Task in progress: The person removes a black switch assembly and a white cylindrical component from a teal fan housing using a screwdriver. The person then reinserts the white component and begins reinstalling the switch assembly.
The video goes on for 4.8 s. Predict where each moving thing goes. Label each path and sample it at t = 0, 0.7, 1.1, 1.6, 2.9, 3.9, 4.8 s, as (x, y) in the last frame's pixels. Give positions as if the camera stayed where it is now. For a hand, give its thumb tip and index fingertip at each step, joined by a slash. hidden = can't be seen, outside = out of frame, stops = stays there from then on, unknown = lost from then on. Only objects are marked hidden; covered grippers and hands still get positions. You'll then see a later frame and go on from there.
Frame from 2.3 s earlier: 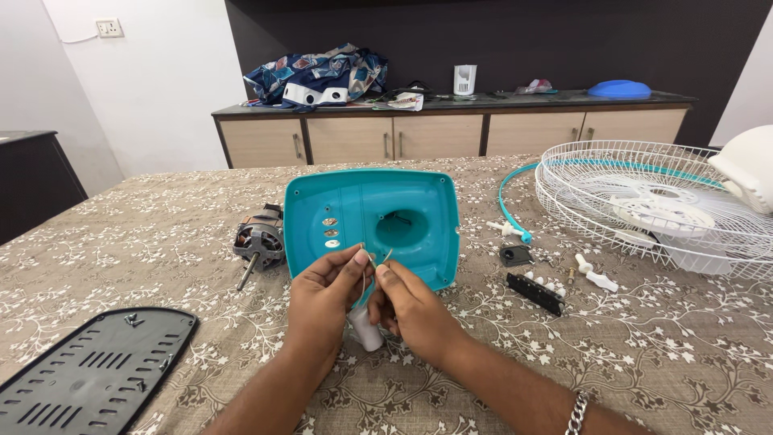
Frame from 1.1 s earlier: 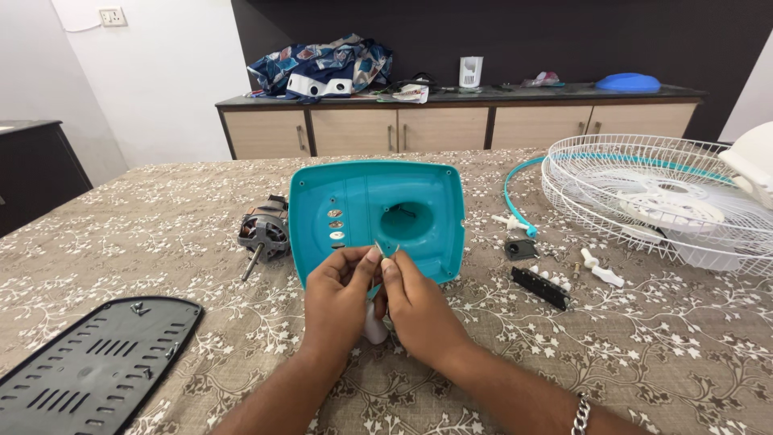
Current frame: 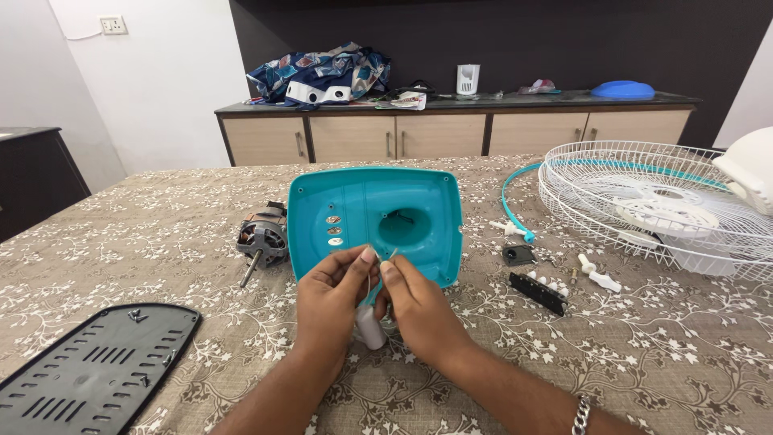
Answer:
green-handled screwdriver: hidden (429, 258) (423, 261) (391, 267) hidden hidden hidden
left hand: (365, 255)/(372, 253) (377, 266)/(381, 254) (383, 267)/(388, 256) (367, 257)/(370, 264) (374, 263)/(378, 260) (377, 266)/(382, 266) (375, 265)/(377, 261)
right hand: (388, 265)/(379, 286) (392, 262)/(413, 273) (387, 264)/(409, 276) (397, 266)/(386, 290) (389, 272)/(376, 291) stops

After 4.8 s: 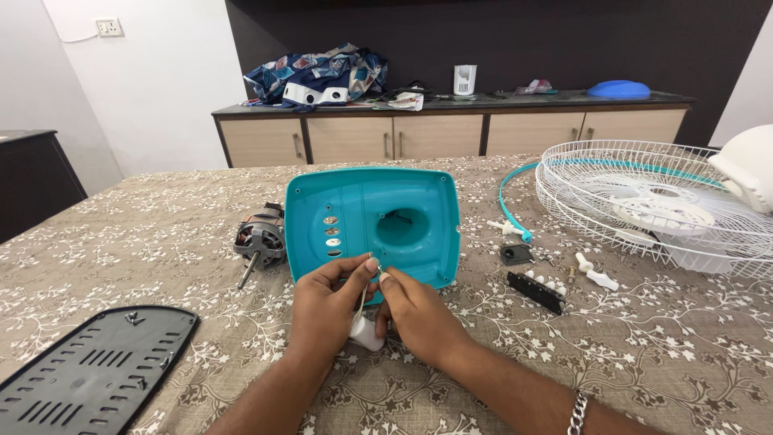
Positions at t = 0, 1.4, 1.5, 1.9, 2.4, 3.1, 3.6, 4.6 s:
white cylindrical capacitor with wires: (366, 334) (369, 329) (367, 327) (366, 326) (384, 282) (408, 264) (409, 258) (384, 292)
green-handled screwdriver: hidden (482, 253) (482, 256) (480, 269) (476, 291) hidden hidden hidden
left hand: (372, 265)/(375, 262) (355, 256)/(355, 253) (353, 255)/(353, 250) (355, 256)/(353, 253) (341, 244)/(324, 237) (377, 288)/(373, 290) (132, 365)/(127, 357) (210, 293)/(199, 298)
right hand: (386, 277)/(373, 290) (474, 262)/(483, 225) (467, 269)/(477, 231) (401, 275)/(412, 254) (374, 288)/(374, 284) (402, 258)/(433, 247) (405, 260)/(408, 244) (391, 276)/(411, 274)

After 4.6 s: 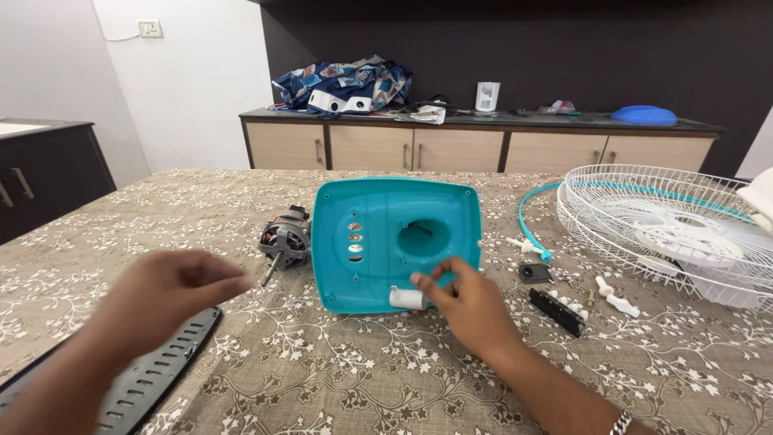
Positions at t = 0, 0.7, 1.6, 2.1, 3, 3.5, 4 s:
white cylindrical capacitor with wires: (408, 298) (415, 300) (423, 289) (414, 247) (417, 248) (422, 245) (426, 244)
left hand: (244, 286)/(232, 290) (423, 269)/(429, 211) (414, 287)/(411, 267) (410, 228)/(400, 214) (413, 245)/(404, 228) (410, 256)/(408, 221) (417, 258)/(416, 224)
right hand: (416, 283)/(435, 283) (433, 262)/(417, 263) (425, 231)/(418, 227) (425, 243)/(422, 234) (421, 262)/(424, 233) (428, 256)/(431, 229) (439, 231)/(433, 223)

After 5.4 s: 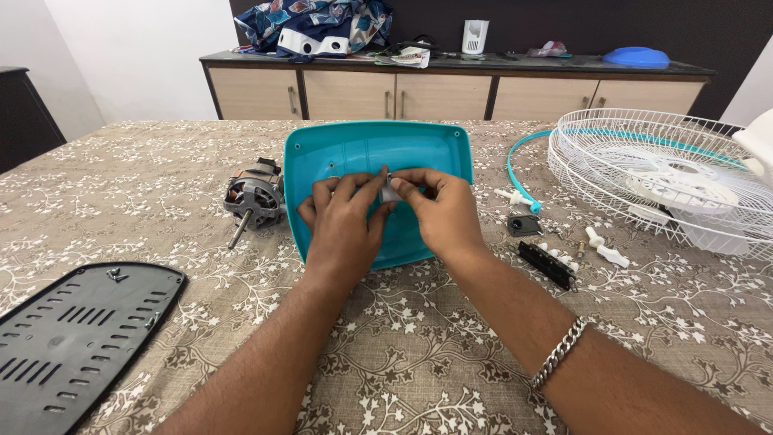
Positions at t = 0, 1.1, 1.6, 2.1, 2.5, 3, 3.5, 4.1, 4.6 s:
green-handled screwdriver: hidden hidden hidden hidden hidden (484, 262) (463, 217) (428, 140) (432, 190)
right hand: (395, 184)/(394, 183) (395, 178)/(390, 175) (399, 176)/(393, 174) (399, 177)/(396, 176) (400, 172)/(398, 174) (464, 230)/(496, 229) (507, 220)/(519, 221) (412, 146)/(419, 134) (409, 197)/(417, 181)

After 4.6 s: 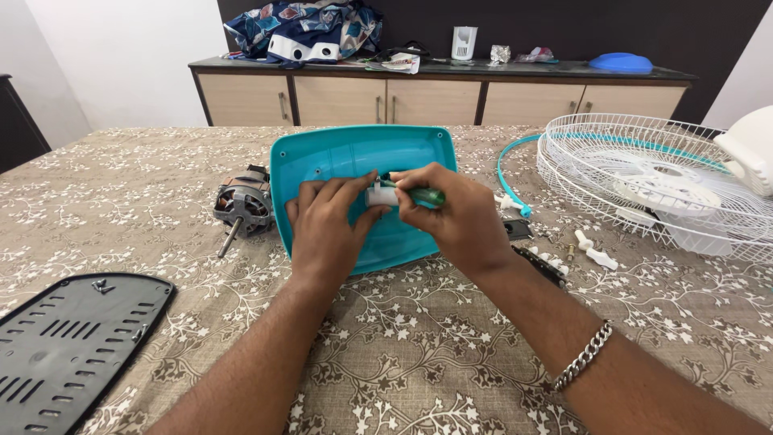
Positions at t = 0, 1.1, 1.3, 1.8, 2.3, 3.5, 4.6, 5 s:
white cylindrical capacitor with wires: (383, 196) (379, 197) (380, 197) (381, 198) (381, 197) hidden (366, 199) (367, 199)
green-handled screwdriver: (420, 195) (402, 186) (400, 187) (389, 183) hidden (393, 189) hidden hidden
left hand: (385, 213)/(373, 175) (385, 213)/(372, 176) (383, 212)/(372, 176) (383, 213)/(372, 175) (376, 211)/(366, 181) (377, 212)/(366, 181) (378, 210)/(362, 183) (370, 199)/(346, 164)
right hand: (397, 201)/(405, 186) (387, 199)/(397, 166) (394, 198)/(398, 159) (397, 198)/(381, 162) (383, 208)/(367, 173) (380, 207)/(358, 187) (383, 207)/(360, 180) (383, 209)/(362, 179)

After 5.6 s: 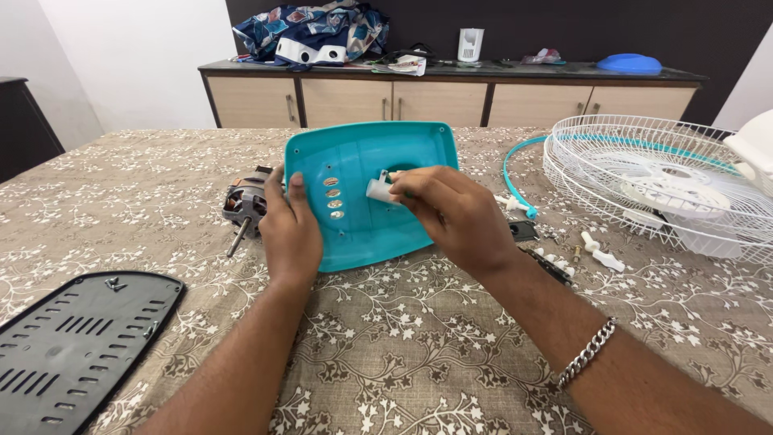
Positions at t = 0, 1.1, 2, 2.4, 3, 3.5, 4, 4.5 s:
green-handled screwdriver: (397, 191) hidden (404, 210) (409, 208) (410, 207) stops
left hand: (297, 171)/(285, 167) (293, 173)/(298, 181) (293, 174)/(301, 184) stops
right hand: (398, 203)/(394, 188) (391, 203)/(390, 190) (382, 216)/(420, 210) (387, 214)/(420, 208) stops

